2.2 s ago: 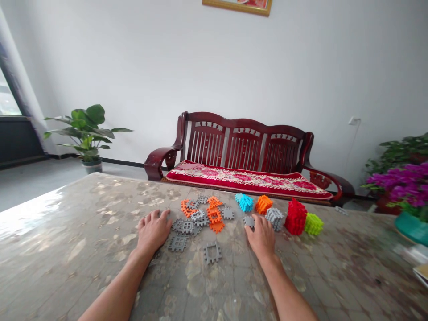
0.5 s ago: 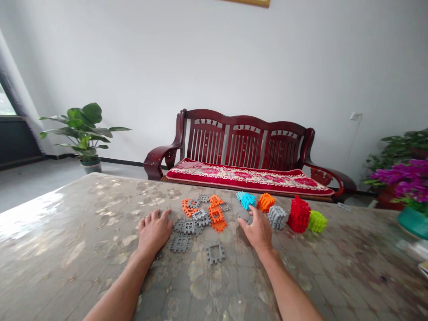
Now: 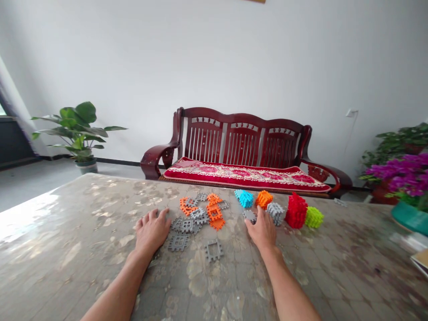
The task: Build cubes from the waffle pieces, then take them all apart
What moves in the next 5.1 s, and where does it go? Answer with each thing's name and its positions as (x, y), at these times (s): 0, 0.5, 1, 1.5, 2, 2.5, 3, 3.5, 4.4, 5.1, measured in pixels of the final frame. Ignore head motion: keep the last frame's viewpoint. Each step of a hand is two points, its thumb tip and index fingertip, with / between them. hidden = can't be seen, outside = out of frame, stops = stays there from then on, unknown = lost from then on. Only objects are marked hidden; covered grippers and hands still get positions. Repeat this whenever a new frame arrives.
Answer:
gray waffle frame with square hole: (213, 251) (213, 251) (213, 251) (230, 231) (233, 225) (243, 215) (253, 213) (253, 215) (253, 215) hidden
gray lattice waffle piece: (199, 216) (199, 216) (199, 216) (199, 216) (199, 216) (199, 216) (199, 216) (199, 216) (211, 226) (239, 216)
left hand: (168, 218)/(167, 210) (168, 218)/(167, 210) (168, 218)/(168, 210) (168, 218)/(169, 209) (171, 216)/(174, 208) (171, 215)/(175, 207) stops
right hand: (249, 218)/(257, 207) (252, 218)/(258, 209) (212, 256)/(212, 234) (236, 238)/(227, 229) (233, 232)/(234, 220) (242, 220)/(248, 207) (254, 216)/(263, 206) (224, 228)/(218, 218) (216, 234)/(211, 219) (238, 221)/(243, 210)

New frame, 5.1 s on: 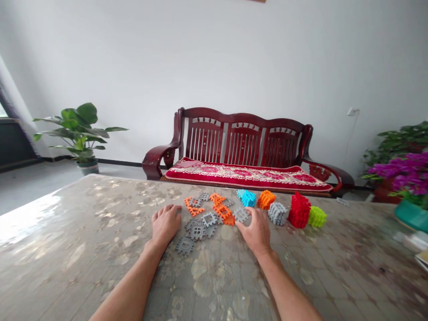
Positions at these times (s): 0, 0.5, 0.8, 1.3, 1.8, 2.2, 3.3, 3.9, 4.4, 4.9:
gray lattice waffle piece: (242, 216) (258, 212) stops
gray open waffle frame: (209, 219) (209, 219) (209, 219) (209, 219) (214, 225) (217, 226) (217, 227) (225, 224) (226, 223) (234, 221)
right hand: (241, 221)/(246, 209) (256, 216)/(266, 208) (257, 217)/(264, 210) (228, 226)/(222, 215) (224, 232)/(217, 227) (215, 233)/(223, 222) (222, 231)/(216, 225) (227, 231)/(230, 217) (231, 230)/(230, 213) (237, 229)/(240, 211)

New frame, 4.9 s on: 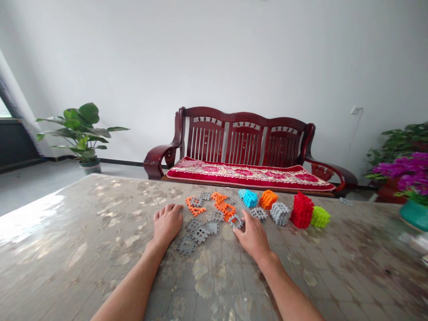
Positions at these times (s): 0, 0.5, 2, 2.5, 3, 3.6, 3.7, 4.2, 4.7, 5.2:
gray open waffle frame: (235, 221) (245, 210) (258, 213) (258, 213) (258, 213) (258, 213) (258, 213) (258, 213) (258, 213) hidden
solid gray waffle piece: (211, 228) (211, 228) (211, 228) (216, 232) (214, 250) (217, 244) (220, 238) (230, 231) (229, 231) (263, 210)
right hand: (238, 229)/(241, 211) (247, 216)/(253, 201) (233, 225)/(226, 218) (220, 240)/(215, 235) (230, 222)/(228, 217) (217, 255)/(216, 236) (222, 247)/(220, 231) (243, 232)/(236, 222) (236, 237)/(232, 222) (264, 214)/(273, 205)

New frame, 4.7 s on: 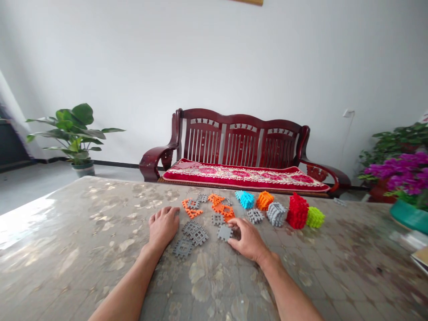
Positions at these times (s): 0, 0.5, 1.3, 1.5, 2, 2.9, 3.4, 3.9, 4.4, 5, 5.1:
solid gray waffle piece: (225, 233) (259, 211) (256, 214) stops
gray lattice waffle piece: (217, 219) (217, 219) (217, 219) (217, 224) (217, 225) (220, 223) (218, 224) (218, 224) (221, 230) (226, 227) (226, 227)
right hand: (233, 239)/(229, 224) (261, 216)/(269, 206) (227, 230)/(219, 215) (225, 233)/(216, 222) (227, 229)/(221, 218) (223, 230)/(222, 218) (223, 229)/(216, 221) (235, 226)/(229, 224) (226, 236)/(214, 229) (226, 232)/(227, 217) (227, 232)/(227, 218)

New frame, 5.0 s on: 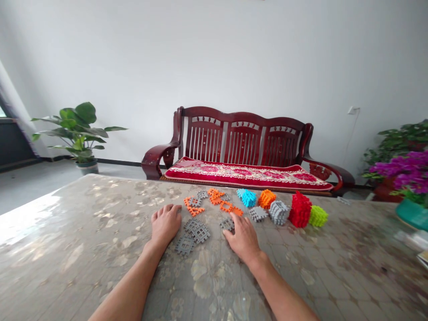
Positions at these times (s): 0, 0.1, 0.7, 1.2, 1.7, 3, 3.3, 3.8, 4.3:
gray lattice waffle piece: (227, 225) (228, 225) (261, 209) (258, 212) (258, 212) (258, 212) (258, 212) hidden hidden
gray four-hole waffle piece: (201, 234) (201, 234) (201, 234) (201, 234) (211, 236) (226, 224) (225, 224) (257, 207) (259, 210)
right hand: (228, 230)/(229, 215) (228, 230)/(229, 216) (260, 213)/(268, 202) (241, 219)/(237, 210) (210, 246)/(208, 237) (225, 230)/(227, 217) (226, 229)/(227, 216) (256, 211)/(266, 200) (258, 212)/(267, 202)

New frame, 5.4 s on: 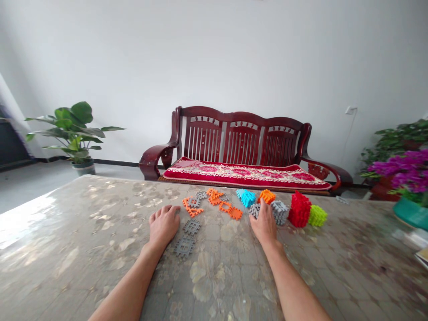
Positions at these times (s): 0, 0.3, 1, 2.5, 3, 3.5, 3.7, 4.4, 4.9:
gray lattice waffle piece: (191, 227) (191, 227) (198, 228) (227, 226) (228, 223) (259, 207) stops
gray window waffle piece: (184, 248) (184, 248) (193, 243) (206, 247) (206, 247) (206, 247) (206, 247) (208, 245) (232, 229)
right hand: (253, 214)/(261, 199) (252, 213)/(260, 199) (198, 255)/(194, 239) (227, 229)/(229, 217) (232, 228)/(233, 210) (259, 209)/(270, 199) (260, 210)/(270, 200) (207, 256)/(203, 239) (236, 215)/(232, 216)

